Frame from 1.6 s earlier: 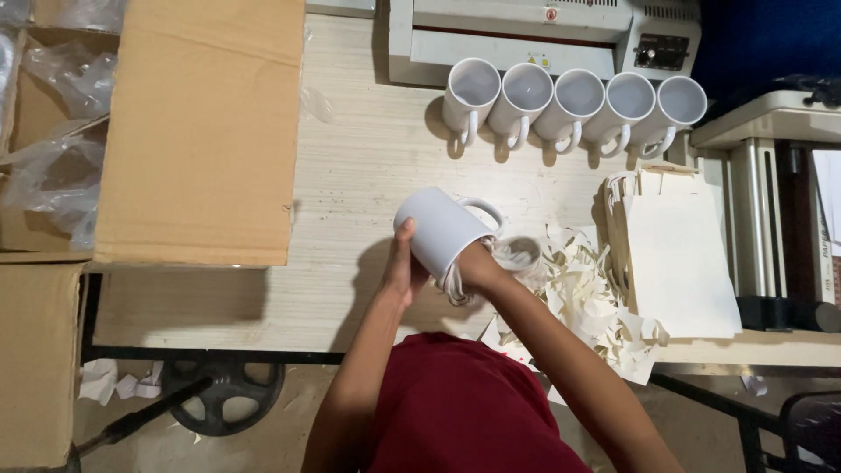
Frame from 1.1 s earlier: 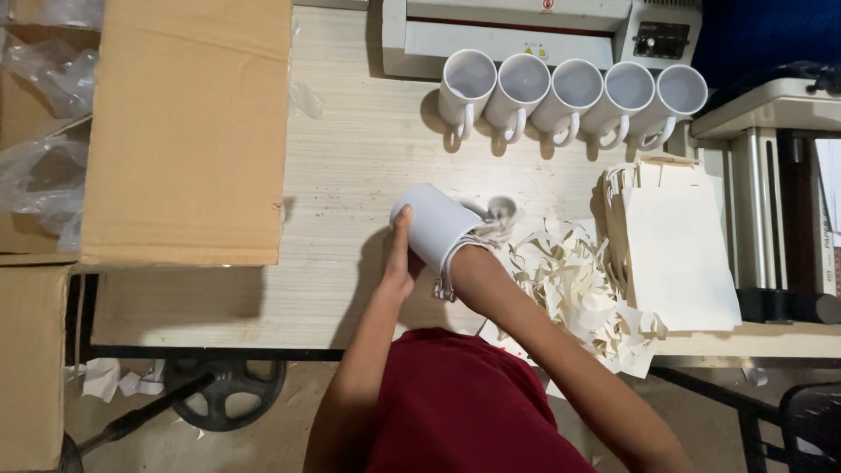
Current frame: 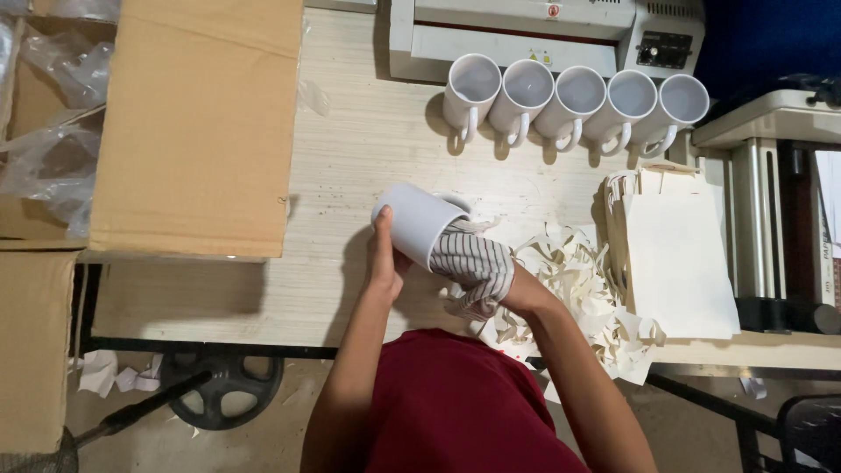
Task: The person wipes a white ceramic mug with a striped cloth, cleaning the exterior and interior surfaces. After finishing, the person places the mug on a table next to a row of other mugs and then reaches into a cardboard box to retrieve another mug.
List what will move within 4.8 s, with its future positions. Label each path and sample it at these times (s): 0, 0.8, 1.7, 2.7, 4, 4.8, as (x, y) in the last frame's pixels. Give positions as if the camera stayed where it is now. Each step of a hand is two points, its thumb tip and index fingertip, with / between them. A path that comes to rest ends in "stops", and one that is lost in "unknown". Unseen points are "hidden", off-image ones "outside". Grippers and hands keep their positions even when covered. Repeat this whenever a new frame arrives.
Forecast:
white ceramic mug: (418, 223) (439, 231) (448, 231) (458, 235) (434, 223) (429, 219)
striped cloth: (473, 267) (490, 248) (441, 299) (461, 291) (454, 273) (458, 267)
left hand: (384, 210)/(397, 219) (415, 218)/(415, 226) (413, 220)/(438, 216) (432, 219)/(441, 231) (395, 210)/(429, 216) (400, 212)/(396, 224)
right hand: (451, 297)/(441, 264) (425, 221)/(421, 210) (450, 217)/(435, 220) (458, 229)/(444, 222) (463, 224)/(442, 222) (473, 223)/(443, 224)

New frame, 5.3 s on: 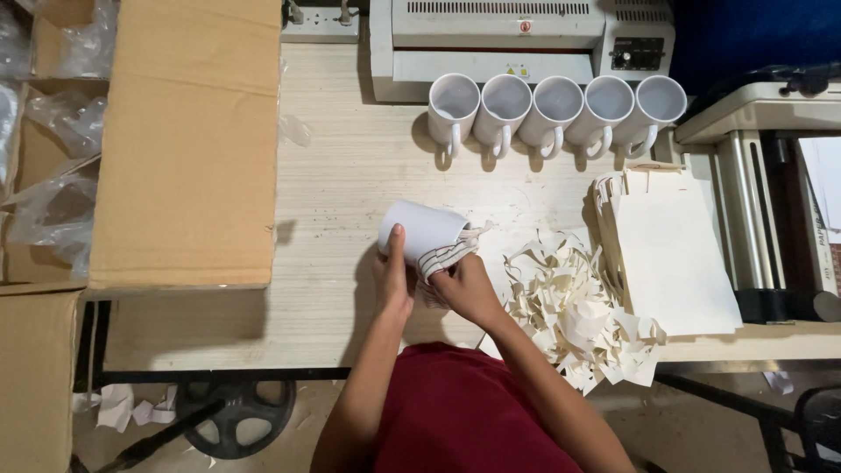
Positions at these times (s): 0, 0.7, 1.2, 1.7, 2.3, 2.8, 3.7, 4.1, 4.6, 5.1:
white ceramic mug: (423, 231) (430, 236) (444, 252) (434, 239) (428, 229) (418, 247) (428, 261) (418, 259) (431, 247) (433, 246)
striped cloth: (447, 258) (439, 284) (465, 309) (461, 295) (448, 262) (491, 253) (475, 263) (512, 249) (492, 282) (485, 277)
left hand: (397, 229)/(404, 233) (402, 229)/(410, 233) (427, 243)/(427, 242) (403, 230)/(409, 234) (401, 229)/(409, 228) (372, 235)/(420, 235) (398, 248)/(408, 226) (397, 245)/(397, 253) (430, 225)/(412, 246) (437, 223)/(414, 246)
right hand: (432, 273)/(426, 261) (448, 251)/(435, 240) (428, 266)/(426, 245) (483, 270)/(466, 251) (442, 260)/(440, 240) (513, 252)/(502, 253) (483, 246)/(475, 251) (555, 240)/(525, 245) (488, 295)/(474, 299) (471, 286)/(461, 286)

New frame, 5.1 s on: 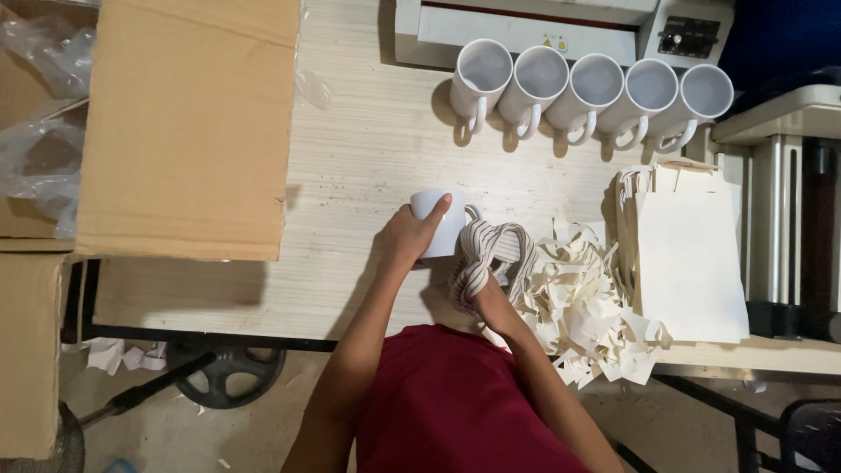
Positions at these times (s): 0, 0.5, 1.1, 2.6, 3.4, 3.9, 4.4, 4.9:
white ceramic mug: (440, 223) (436, 222) (437, 220) (476, 219) (461, 223) (462, 209) (474, 213) (472, 204)
striped cloth: (491, 260) (489, 254) (488, 240) (495, 260) (489, 252) (475, 268) (491, 234) (488, 220)
left hand: (449, 200)/(420, 220) (444, 202)/(402, 212) (437, 263)/(408, 189) (440, 203)/(423, 174) (428, 205)/(425, 218) (409, 198)/(426, 206) (434, 212)/(454, 234) (440, 210)/(460, 223)
right hand: (476, 268)/(464, 266) (476, 262)/(464, 261) (465, 223)/(462, 191) (509, 197)/(487, 191) (508, 205)/(490, 207) (498, 218)/(487, 206) (512, 198)/(503, 184) (470, 223)/(508, 183)

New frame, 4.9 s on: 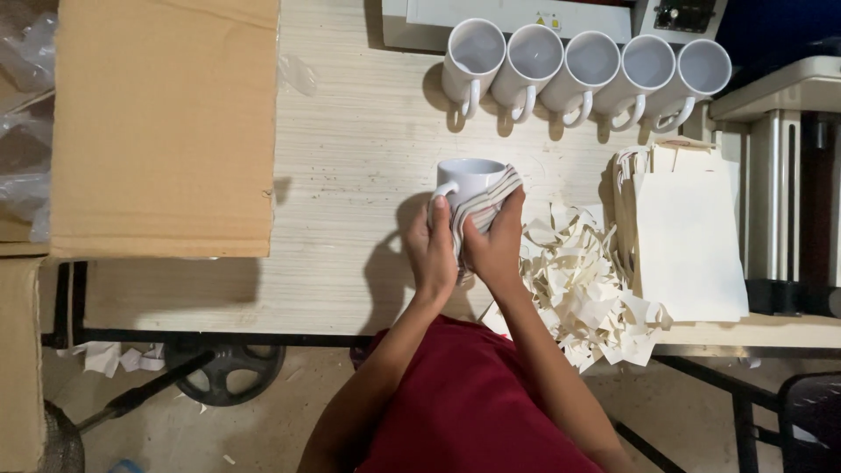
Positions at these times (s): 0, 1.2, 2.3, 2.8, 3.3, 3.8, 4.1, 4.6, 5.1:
white ceramic mug: (469, 194) (472, 206) (476, 219) (472, 206) (469, 212) (455, 218) (467, 232) (442, 220) (424, 195)
striped cloth: (486, 210) (493, 245) (507, 227) (489, 265) (483, 260) (499, 229) (501, 190) (497, 221) (470, 234)
left hand: (437, 201)/(457, 214) (429, 197)/(443, 226) (419, 194)/(421, 227) (406, 188)/(411, 222) (428, 189)/(425, 182) (463, 223)/(438, 192) (447, 230)/(451, 201) (433, 216)/(437, 197) (391, 191)/(425, 184)
right hand: (467, 213)/(506, 172) (503, 219)/(494, 196) (502, 198)/(508, 175) (503, 210)/(483, 198) (508, 208)/(483, 195) (499, 197)/(490, 185) (491, 209)/(477, 201) (521, 193)/(504, 177) (479, 215)/(476, 195)

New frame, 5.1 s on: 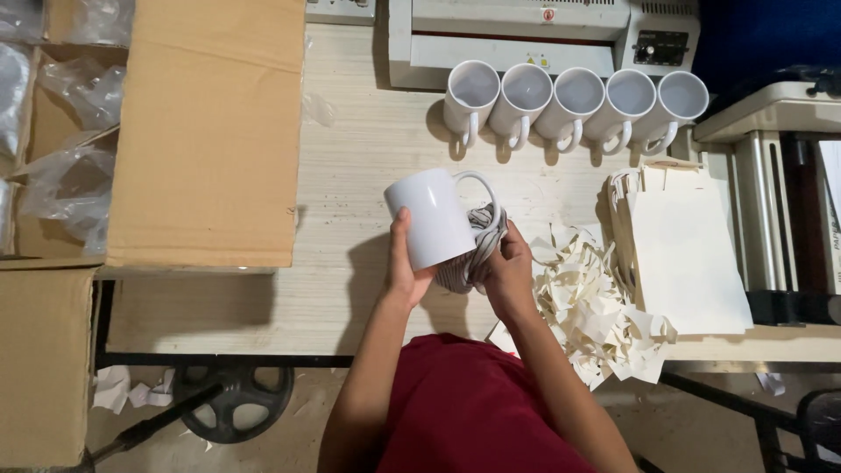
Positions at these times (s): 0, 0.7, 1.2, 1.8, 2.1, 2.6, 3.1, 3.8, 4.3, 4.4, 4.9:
white ceramic mug: (431, 218) (434, 220) (448, 241) (453, 243) (442, 230) (439, 205) (416, 209) (436, 206) (431, 207) (429, 209) (421, 203)
striped cloth: (476, 252) (483, 246) (497, 246) (507, 226) (499, 250) (484, 238) (451, 243) (470, 241) (468, 241) (479, 233) (476, 244)
left hand: (401, 213)/(432, 209) (401, 213)/(443, 209) (433, 240)/(437, 217) (451, 244)/(441, 208) (425, 226)/(423, 203) (408, 207)/(430, 201) (376, 210)/(428, 202) (397, 205)/(446, 204) (392, 208)/(437, 206) (391, 210)/(433, 206) (377, 204)/(421, 194)
right hand: (483, 234)/(479, 216) (481, 237)/(479, 219) (504, 212)/(486, 217) (518, 208)/(505, 208) (518, 226)/(500, 222) (467, 274)/(465, 228) (421, 315)/(422, 271) (437, 281)/(435, 263) (436, 281)/(433, 257) (447, 264)/(449, 243) (443, 284)/(439, 265)

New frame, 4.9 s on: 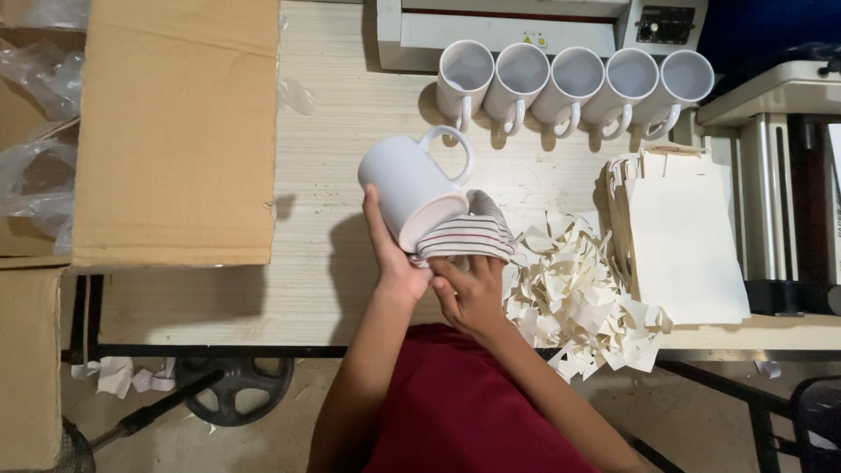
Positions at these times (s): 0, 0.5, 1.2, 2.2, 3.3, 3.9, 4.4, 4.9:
white ceramic mug: (411, 192) (414, 193) (425, 190) (415, 192) (420, 201) (426, 204) (428, 206) (445, 214)
striped cloth: (468, 235) (494, 219) (481, 226) (449, 234) (475, 222) (470, 235) (480, 229) (502, 209)
left hand: (364, 194)/(412, 183) (367, 194)/(418, 183) (383, 193)/(431, 187) (370, 195)/(417, 188) (386, 202)/(407, 191) (424, 211)/(401, 185) (423, 214)/(397, 183) (439, 219)/(422, 183)
right hand: (434, 276)/(429, 256) (456, 255)/(463, 225) (452, 253)/(464, 227) (441, 266)/(446, 245) (476, 243)/(472, 218) (472, 258)/(469, 228) (490, 274)/(483, 218) (517, 225)/(486, 204)

